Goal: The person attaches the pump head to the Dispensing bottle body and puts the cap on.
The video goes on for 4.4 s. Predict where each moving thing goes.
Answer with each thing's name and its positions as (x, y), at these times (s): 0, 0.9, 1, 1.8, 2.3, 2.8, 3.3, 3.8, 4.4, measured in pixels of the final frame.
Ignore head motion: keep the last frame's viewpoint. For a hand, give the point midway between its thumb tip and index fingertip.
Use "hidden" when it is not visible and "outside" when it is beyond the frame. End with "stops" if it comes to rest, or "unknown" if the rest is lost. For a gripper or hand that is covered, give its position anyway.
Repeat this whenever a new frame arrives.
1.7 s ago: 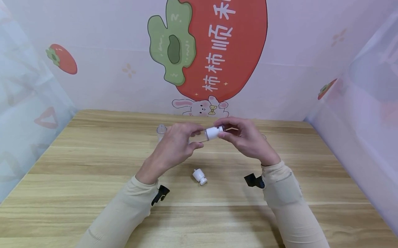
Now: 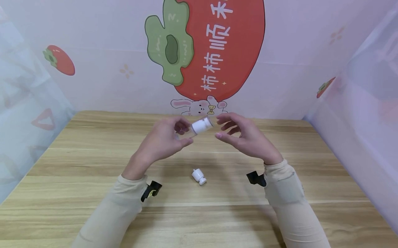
clear bottle with white pump and clear cap: (192, 130) (168, 111) (165, 110) (142, 110) (139, 118) (138, 124) (136, 126) (133, 127) (130, 127)
left hand: (188, 135) (168, 115) (165, 113) (141, 109) (137, 117) (135, 123) (134, 125) (131, 126) (128, 126)
right hand: (214, 129) (206, 141) (205, 143) (200, 155) (200, 158) (199, 160) (199, 161) stops

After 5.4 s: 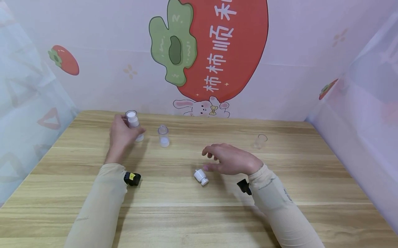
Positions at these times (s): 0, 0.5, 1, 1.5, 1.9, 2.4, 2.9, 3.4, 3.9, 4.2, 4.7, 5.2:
clear dispensing bottle body: (164, 136) (164, 136) (164, 136) (164, 136) (164, 136) (164, 136) (164, 135) (164, 135) (164, 132) (165, 125) (167, 120) (170, 121)
left hand: (132, 123) (129, 113) (134, 103) (154, 110) (161, 117) (161, 127) (161, 134) (161, 134) (162, 130) (163, 124) (167, 119) (171, 121)
right hand: (201, 164) (201, 164) (200, 166) (201, 170) (202, 173) (203, 175) (202, 176) (201, 177) (201, 178) (200, 179) stops

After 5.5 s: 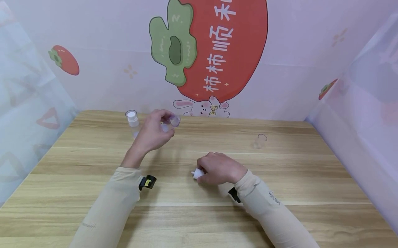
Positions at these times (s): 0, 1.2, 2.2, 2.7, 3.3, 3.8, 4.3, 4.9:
clear dispensing bottle body: (171, 123) (174, 124) (182, 130) (185, 132) (190, 137) (193, 141) stops
white pump head: (200, 174) (203, 166) (212, 147) (216, 140) (220, 131) (216, 130) (215, 132) (213, 133)
left hand: (170, 124) (173, 124) (181, 132) (185, 136) (190, 142) (193, 145) stops
right hand: (197, 179) (199, 169) (208, 152) (211, 144) (215, 134) (212, 133) (211, 134) (209, 135)

